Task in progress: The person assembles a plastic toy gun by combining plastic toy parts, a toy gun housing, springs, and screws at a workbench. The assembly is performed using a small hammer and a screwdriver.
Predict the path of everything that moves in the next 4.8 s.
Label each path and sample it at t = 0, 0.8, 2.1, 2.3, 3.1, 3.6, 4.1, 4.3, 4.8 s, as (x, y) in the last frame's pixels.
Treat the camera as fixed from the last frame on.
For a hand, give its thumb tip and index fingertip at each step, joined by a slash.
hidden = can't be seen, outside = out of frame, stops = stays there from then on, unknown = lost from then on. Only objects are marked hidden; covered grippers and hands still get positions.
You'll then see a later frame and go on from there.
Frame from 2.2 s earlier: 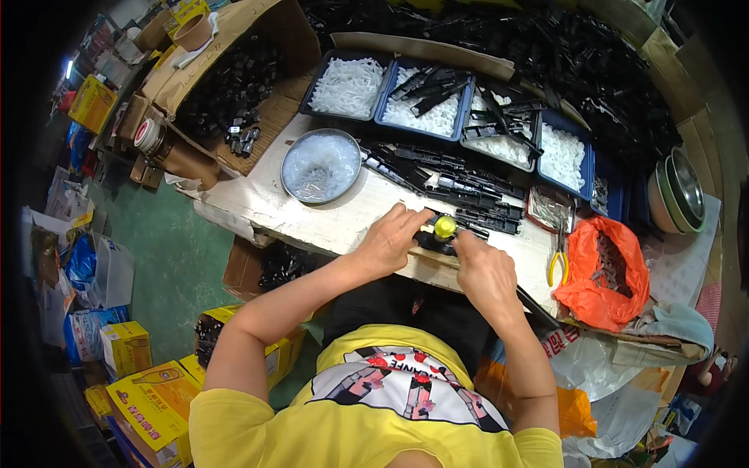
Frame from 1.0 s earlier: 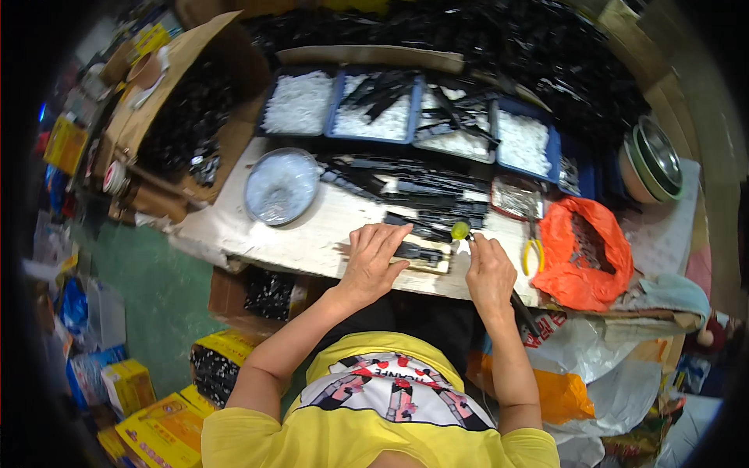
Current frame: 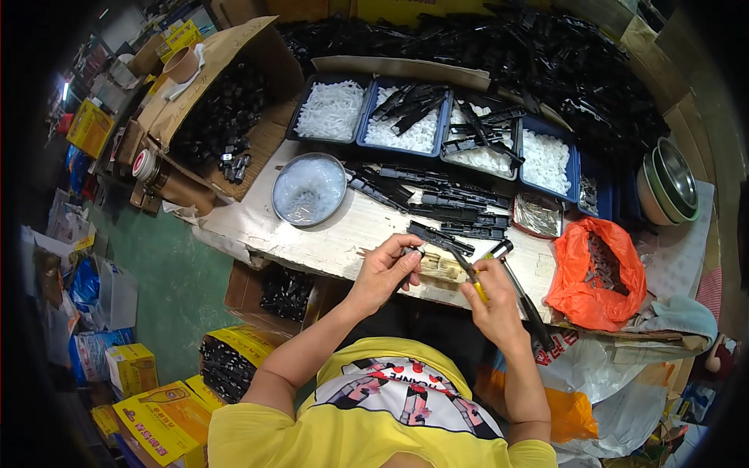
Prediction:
yellow-handled pliers: (472, 276) (428, 298) (552, 259) stops
black toy gun housing: (406, 267) (371, 303) hidden hidden hidden hidden hidden hidden hidden
black toy gun housing: (441, 239) (441, 239) (433, 236) (429, 230) (404, 255) (414, 256) (430, 260) stops
small black and silver cap piece: hidden hidden hidden (251, 191) (380, 249) (399, 252) stops
left hand: (415, 255)/(422, 244) (388, 279)/(400, 289) (255, 194)/(251, 186) (252, 195)/(248, 186) (380, 246)/(384, 242) (404, 249)/(400, 248) (404, 246)/(399, 244) (409, 172)/(404, 171) (399, 137)/(400, 137)
right hand: (467, 283)/(476, 280) (431, 312)/(443, 306) (447, 245)/(445, 241) (425, 235)/(422, 233) (412, 261)/(406, 258) (422, 257)/(421, 253) (452, 240)/(451, 236) (518, 223)/(518, 220) (532, 220)/(532, 216)

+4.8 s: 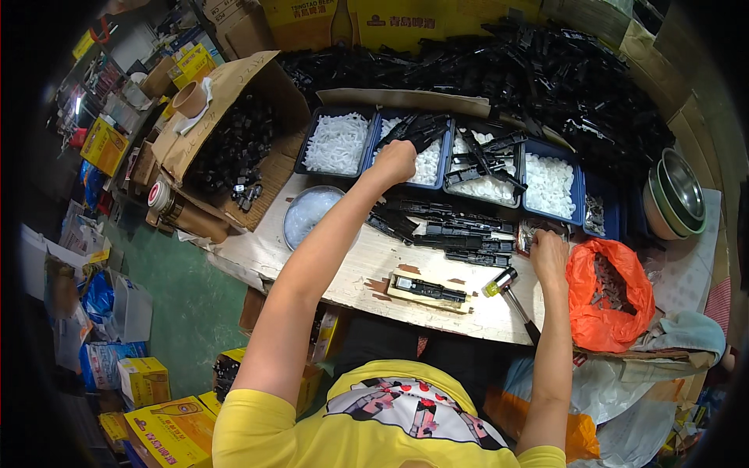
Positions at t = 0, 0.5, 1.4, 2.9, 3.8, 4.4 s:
black toy gun housing: (431, 290) (431, 290) (431, 290) (410, 288) (425, 289) (443, 294)
small white plastic part: hidden (402, 156) (428, 285) (411, 278) hidden hidden
left hand: (404, 167)/(405, 167) (400, 154)/(409, 151) (425, 290)/(430, 277) (411, 285)/(416, 271) (416, 285)/(414, 275) (476, 184)/(478, 183)
right hand: (538, 243)/(538, 239) (543, 244)/(542, 237) (440, 277)/(441, 276) (430, 285)/(429, 281) (441, 281)/(439, 277) (538, 242)/(538, 239)

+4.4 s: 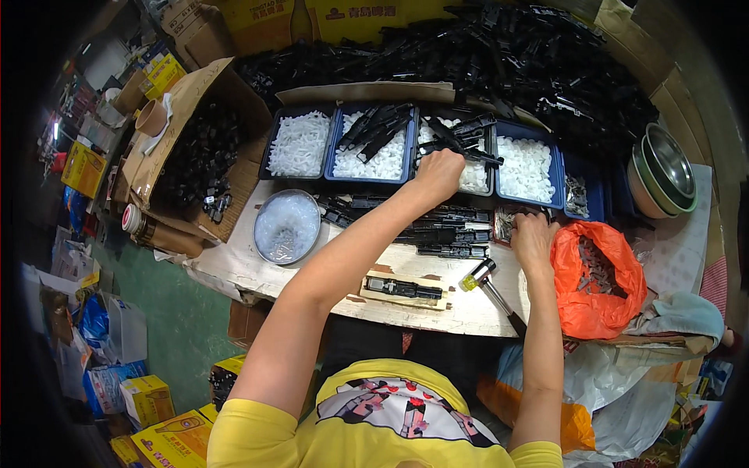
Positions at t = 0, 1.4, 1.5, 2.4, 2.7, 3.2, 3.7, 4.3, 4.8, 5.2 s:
small white plastic part: hidden (422, 281) (422, 282) (391, 279) hidden hidden hidden hidden hidden hidden
small white plastic part: hidden hidden hidden hidden hidden hidden hidden (517, 192) (443, 263) (434, 270)
small metal spring: hidden hidden hidden hidden hidden hidden hidden (515, 226) (451, 264) (438, 267)
left hand: (447, 174)/(449, 172) (417, 285)/(427, 273) (416, 286)/(426, 274) (390, 283)/(393, 271) (396, 296)/(398, 280) (395, 288)/(401, 278) (513, 186)/(515, 184) (514, 187)/(518, 186) (431, 258)/(441, 253) (423, 266)/(430, 260)
right hand: (518, 228)/(518, 225) (432, 269)/(434, 262) (431, 271)/(433, 263) (418, 289)/(419, 286) (412, 293)/(409, 290) (465, 269)/(462, 264) (509, 238)/(513, 234) (521, 237)/(520, 232) (459, 267)/(461, 263) (447, 269)/(444, 265)

